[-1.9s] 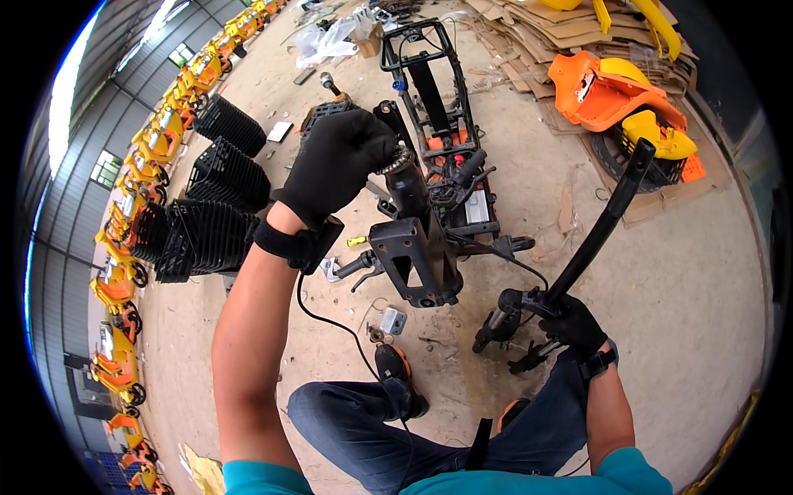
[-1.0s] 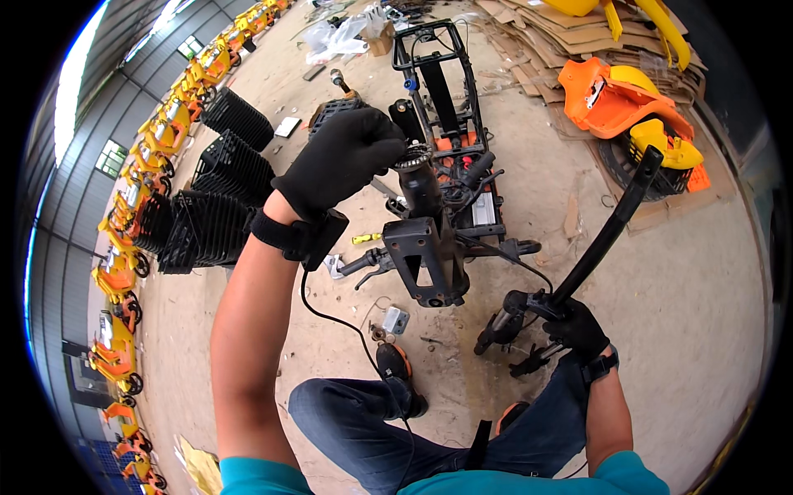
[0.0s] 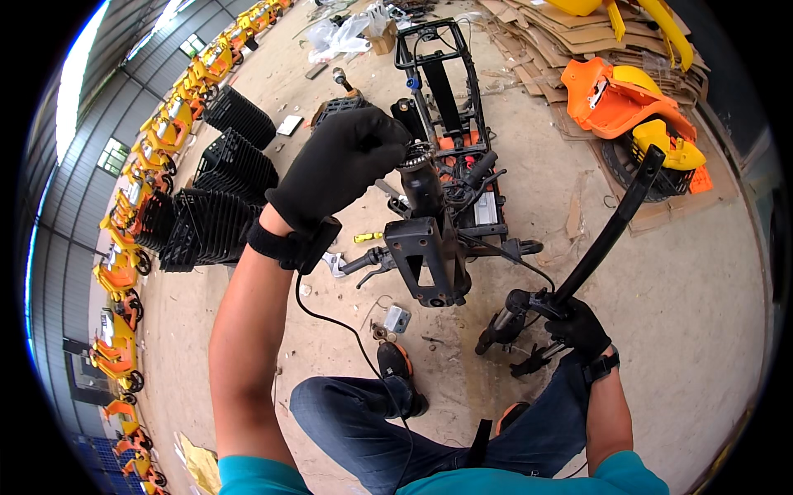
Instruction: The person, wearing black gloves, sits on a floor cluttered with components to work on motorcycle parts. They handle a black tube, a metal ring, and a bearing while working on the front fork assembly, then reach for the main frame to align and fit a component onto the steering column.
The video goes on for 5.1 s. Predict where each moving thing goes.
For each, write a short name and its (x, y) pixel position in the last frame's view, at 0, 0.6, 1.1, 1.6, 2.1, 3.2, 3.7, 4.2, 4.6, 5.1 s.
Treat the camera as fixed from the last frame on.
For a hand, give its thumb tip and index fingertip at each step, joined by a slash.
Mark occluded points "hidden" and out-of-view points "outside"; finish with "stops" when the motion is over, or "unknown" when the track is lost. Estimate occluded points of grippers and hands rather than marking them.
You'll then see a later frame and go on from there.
black front fork with steering tube: (558, 299) (558, 300) (560, 299) (561, 299) (564, 316) (515, 356) (514, 358) (508, 365) stops
silver ball bearing ring: (415, 155) (416, 154) (414, 146) (329, 237) (360, 275) (399, 334) (391, 337) (402, 338) (413, 338) (412, 332)
black scooter frame: (446, 187) (446, 187) (446, 187) (446, 187) (446, 187) (446, 187) (446, 187) (449, 202) (451, 204) (441, 200)
left hand: (397, 156)/(398, 149) (396, 169)/(402, 160) (394, 144)/(395, 134) (319, 238)/(326, 232) (346, 264)/(361, 255) (382, 307)/(390, 315) (398, 300)/(420, 291) (435, 285)/(425, 264) (407, 284)/(432, 291) (402, 270)/(429, 287)
right hand: (549, 327)/(547, 304) (549, 326)/(547, 302) (549, 326)/(548, 304) (549, 329)/(547, 301) (552, 343)/(556, 313) (501, 385)/(500, 361) (500, 388)/(500, 363) (492, 397)/(495, 376) (489, 393)/(493, 377) (490, 390)/(496, 376)

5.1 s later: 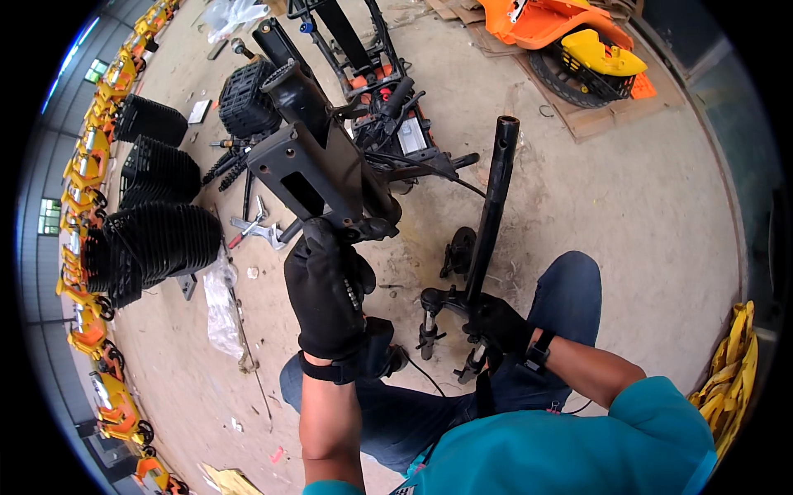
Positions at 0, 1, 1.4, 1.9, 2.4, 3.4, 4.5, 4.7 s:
black front fork with steering tube: (472, 292) (443, 293) (418, 288) (410, 264) (402, 255) (391, 239) (379, 222) (374, 222)
silver ball bearing ring: (352, 295) (279, 157) (243, 110) (218, 50) (198, 27) (141, 20) (177, 44) (172, 50)
black scooter frame: (357, 136) (350, 85) (340, 84) (342, 73) (338, 77) (330, 80) (339, 70) (338, 73)
left hand: (318, 225)/(359, 236) (309, 119)/(269, 90) (284, 88)/(245, 48) (256, 26)/outside (238, 4)/outside outside (238, 5)/outside (225, 19)/outside
right hand: (465, 327)/(467, 311) (447, 333)/(443, 318) (433, 328)/(433, 317) (426, 302)/(428, 296) (421, 290)/(420, 286) (406, 275)/(409, 271) (395, 266)/(392, 260) (392, 257)/(391, 258)

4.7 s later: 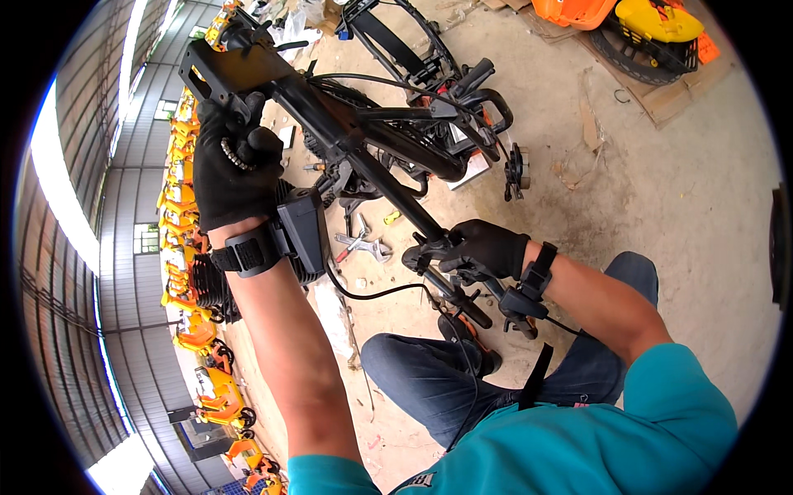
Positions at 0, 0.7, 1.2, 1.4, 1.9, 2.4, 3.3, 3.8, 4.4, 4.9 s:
black front fork with steering tube: (429, 230) (418, 216) (413, 213) (406, 206) (405, 213) (409, 224) (424, 232) (434, 239) stops
silver ball bearing ring: (235, 153) (185, 144) (217, 140) (215, 148) (247, 199) (271, 225) (308, 248) (312, 251) (316, 257) (329, 258)
black scooter frame: (378, 111) (365, 120) (372, 128) (367, 130) (380, 151) (386, 167) (378, 196) (376, 191) (380, 190) (372, 188)
left hand: (259, 127)/(247, 101) (222, 128)/(227, 111) (249, 136)/(248, 113) (244, 122)/(245, 114) (263, 168)/(262, 159) (296, 207)/(284, 184) (327, 223)/(318, 214) (320, 227)/(310, 210) (326, 231)/(318, 220) (333, 230)/(329, 221)
right hand: (443, 258)/(447, 258) (420, 250)/(421, 250) (418, 273)/(441, 215) (421, 259)/(416, 215) (425, 240)/(416, 234) (439, 221)/(427, 230) (448, 223)/(440, 232) (455, 232)/(443, 236) (456, 263)/(453, 230) (458, 265)/(458, 226)

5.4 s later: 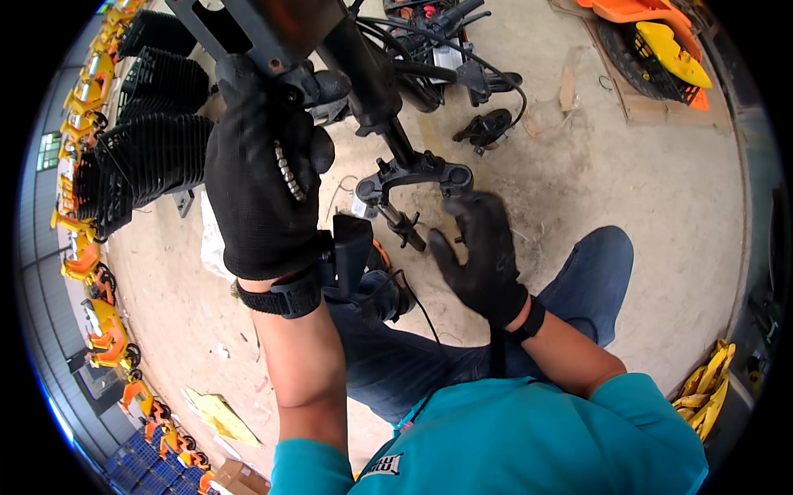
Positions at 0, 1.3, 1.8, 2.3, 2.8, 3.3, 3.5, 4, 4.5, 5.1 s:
black front fork with steering tube: (408, 163) (415, 169) (400, 170) (400, 169) (412, 166) (412, 168) (429, 160) (425, 166) (435, 156) (428, 162)
silver ball bearing ring: (289, 172) (249, 190) (266, 184) (267, 187) (279, 183) (252, 217) (287, 201) (316, 218) (341, 231) (363, 249)
black scooter frame: (390, 56) (342, 53) (338, 52) (337, 50) (345, 54) (335, 67) (356, 69) (391, 83) (398, 91) (405, 92)
left hand: (311, 125)/(290, 103) (239, 59)/(273, 95) (270, 64)/(285, 110) (280, 64)/(286, 106) (286, 59)/(306, 108) (214, 86)/(259, 132) (256, 84)/(292, 133) (241, 142)/(278, 122) (318, 165)/(312, 128) (363, 194)/(355, 164)
right hand: (435, 233)/(447, 204) (383, 202)/(377, 170) (377, 201)/(371, 173) (375, 200)/(371, 170) (383, 197)/(380, 165) (377, 202)/(378, 177) (394, 191)/(388, 178) (394, 198)/(388, 175) (391, 183)/(384, 177) (378, 191)/(376, 162)

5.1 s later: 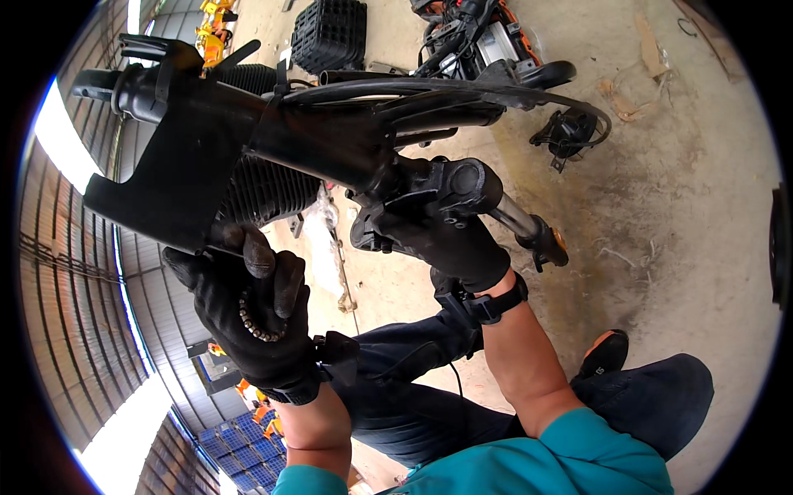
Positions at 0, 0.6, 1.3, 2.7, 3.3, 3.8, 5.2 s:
black front fork with steering tube: (415, 192) (428, 187) (434, 204) (483, 207) (465, 185) (425, 193) (437, 190)
silver ball bearing ring: (261, 318) (273, 328) (285, 323) (345, 354) (376, 337) (391, 329) (326, 228)
black scooter frame: (378, 109) (380, 108) (398, 104) (409, 134) (373, 83) (370, 30) (370, 30)
left hand: (272, 261)/(249, 236) (245, 269)/(252, 237) (210, 268)/(284, 242) (266, 305)/(365, 267) (231, 247)/(298, 229) (414, 323)/(427, 283) (335, 226)/(314, 217)
right hand: (385, 230)/(367, 199) (390, 234)/(386, 209) (393, 227)/(387, 196) (440, 227)/(439, 208) (419, 207)/(412, 173) (406, 208)/(409, 197) (419, 208)/(412, 179)

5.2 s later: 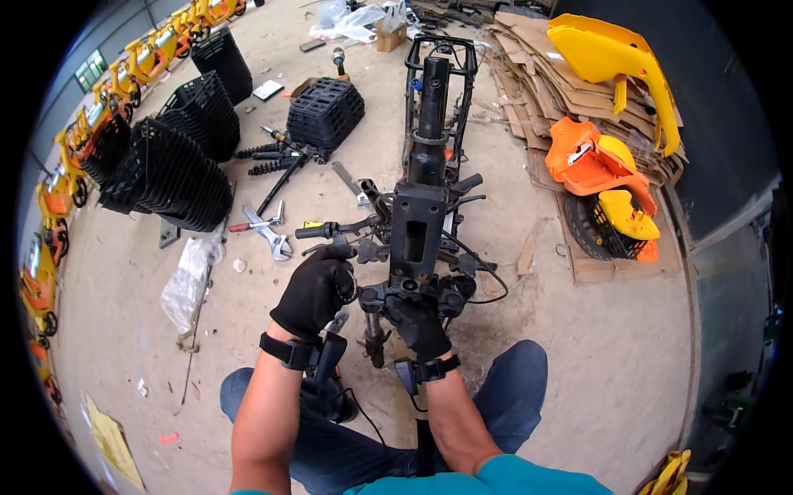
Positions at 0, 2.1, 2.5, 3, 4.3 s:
silver ball bearing ring: (348, 285) (335, 239) (336, 236) (338, 120) (427, 127)
left hand: (350, 286)/(352, 274) (341, 252)/(343, 227) (317, 255)/(331, 230) (332, 118)/(344, 115) (421, 131)/(416, 88)

